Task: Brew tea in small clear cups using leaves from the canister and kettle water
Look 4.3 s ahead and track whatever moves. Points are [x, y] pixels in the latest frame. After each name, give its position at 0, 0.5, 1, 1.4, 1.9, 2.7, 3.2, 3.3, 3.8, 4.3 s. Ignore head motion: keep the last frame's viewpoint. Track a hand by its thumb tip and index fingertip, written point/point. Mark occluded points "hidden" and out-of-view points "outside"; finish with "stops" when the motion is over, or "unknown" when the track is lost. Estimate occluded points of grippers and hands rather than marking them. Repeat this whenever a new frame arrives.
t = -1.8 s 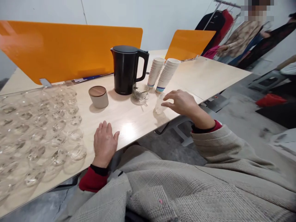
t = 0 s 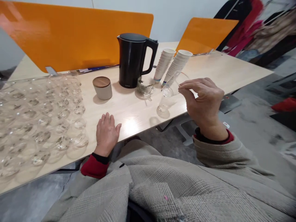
small clear plastic cup: [174, 84] [119, 103] [114, 104] [113, 109] stops
beige ceramic tea canister: [103, 91] [103, 91] [103, 91] [103, 91] [103, 91] [103, 92] [111, 80] [123, 79] [134, 119] [133, 120]
round wooden lid: [101, 81] [101, 81] [101, 81] [101, 81] [101, 81] [101, 83] [111, 69] [125, 66] [136, 111] [134, 115]
left hand: [118, 124]/[112, 116] [118, 125]/[112, 117] [118, 125]/[113, 116] [117, 125]/[110, 115] [117, 125]/[111, 115] [118, 125]/[111, 115] [117, 125]/[110, 116] [116, 124]/[111, 117] [138, 131]/[126, 114] [139, 126]/[128, 109]
right hand: [179, 87]/[169, 89] [122, 100]/[121, 105] [117, 102]/[116, 106] [116, 107]/[116, 112] [117, 110]/[116, 112] [99, 91]/[100, 75] [106, 78]/[111, 63] [118, 76]/[125, 57] [131, 120]/[133, 100] [125, 124]/[131, 104]

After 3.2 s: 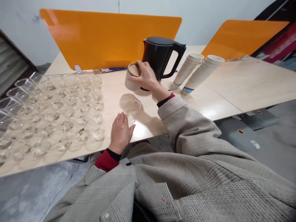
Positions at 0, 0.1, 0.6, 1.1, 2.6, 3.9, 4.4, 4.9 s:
beige ceramic tea canister: [132, 80] [146, 80] [151, 121] [149, 122] [140, 126] stops
round wooden lid: [134, 70] [150, 67] [155, 113] [152, 117] [159, 114] [168, 112] stops
long gold spoon: [174, 89] [174, 89] [174, 89] [174, 89] [174, 89] [176, 91] [149, 121] [151, 121]
left hand: [132, 124]/[126, 115] [131, 124]/[126, 116] [154, 133]/[143, 114] [155, 129]/[146, 110] [148, 135]/[133, 117] stops
right hand: [128, 78]/[134, 64] [141, 77]/[150, 58] [147, 122]/[152, 102] [142, 124]/[150, 106] [152, 118]/[160, 106] [198, 91]/[191, 93] [161, 118]/[154, 124] [160, 116]/[159, 121]

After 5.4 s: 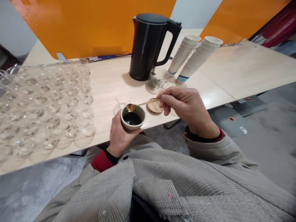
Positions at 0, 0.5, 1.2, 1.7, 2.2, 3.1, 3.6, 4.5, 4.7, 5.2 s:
beige ceramic tea canister: [133, 118] [133, 119] [133, 119] [133, 119] [132, 118] [132, 119] [130, 121] [129, 119] [137, 114] [125, 79]
round wooden lid: [155, 106] [155, 106] [155, 106] [155, 106] [155, 106] [152, 106] [135, 115] [129, 117] [142, 110] [126, 68]
long gold spoon: [144, 104] [144, 84] [133, 94] [132, 94] [146, 88] [167, 78] stops
left hand: [142, 128]/[124, 109] [141, 128]/[123, 109] [141, 128]/[123, 109] [141, 128]/[123, 108] [140, 127]/[123, 108] [141, 127]/[123, 108] [141, 127]/[123, 108] [141, 128]/[122, 108] [142, 131]/[125, 111] [129, 125]/[127, 120]
right hand: [157, 95]/[158, 101] [160, 85]/[155, 89] [149, 94]/[139, 96] [149, 94]/[140, 96] unknown

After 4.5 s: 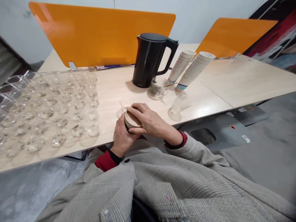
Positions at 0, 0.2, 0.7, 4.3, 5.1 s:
black electric kettle: [148, 60] [148, 60] [148, 60] [172, 6] [176, 116]
beige ceramic tea canister: [132, 121] [140, 115] [130, 86] [121, 91] [121, 91]
round wooden lid: [134, 117] [146, 109] [132, 76] [121, 82] [121, 82]
left hand: [143, 131]/[126, 111] [144, 133]/[128, 114] [132, 128]/[130, 123] [133, 127]/[132, 122] [169, 134]/[158, 113]
right hand: [127, 132]/[124, 110] [138, 119]/[136, 96] [126, 84]/[127, 69] outside [187, 61]/[219, 64]

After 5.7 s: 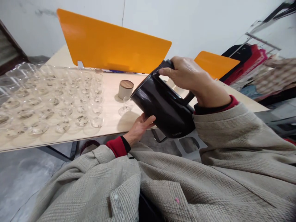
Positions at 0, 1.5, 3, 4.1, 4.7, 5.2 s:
black electric kettle: [164, 105] [162, 103] [158, 50] [144, 70] stops
left hand: [157, 116]/[156, 111] [155, 114]/[156, 112] [127, 120]/[127, 119] [128, 119]/[128, 118] [126, 117]/[125, 114] [129, 117]/[121, 104]
right hand: [160, 73]/[170, 72] [157, 73]/[164, 75] [191, 39]/[188, 43] [161, 66]/[166, 63] [153, 98]/[154, 93] [130, 112]/[129, 102]

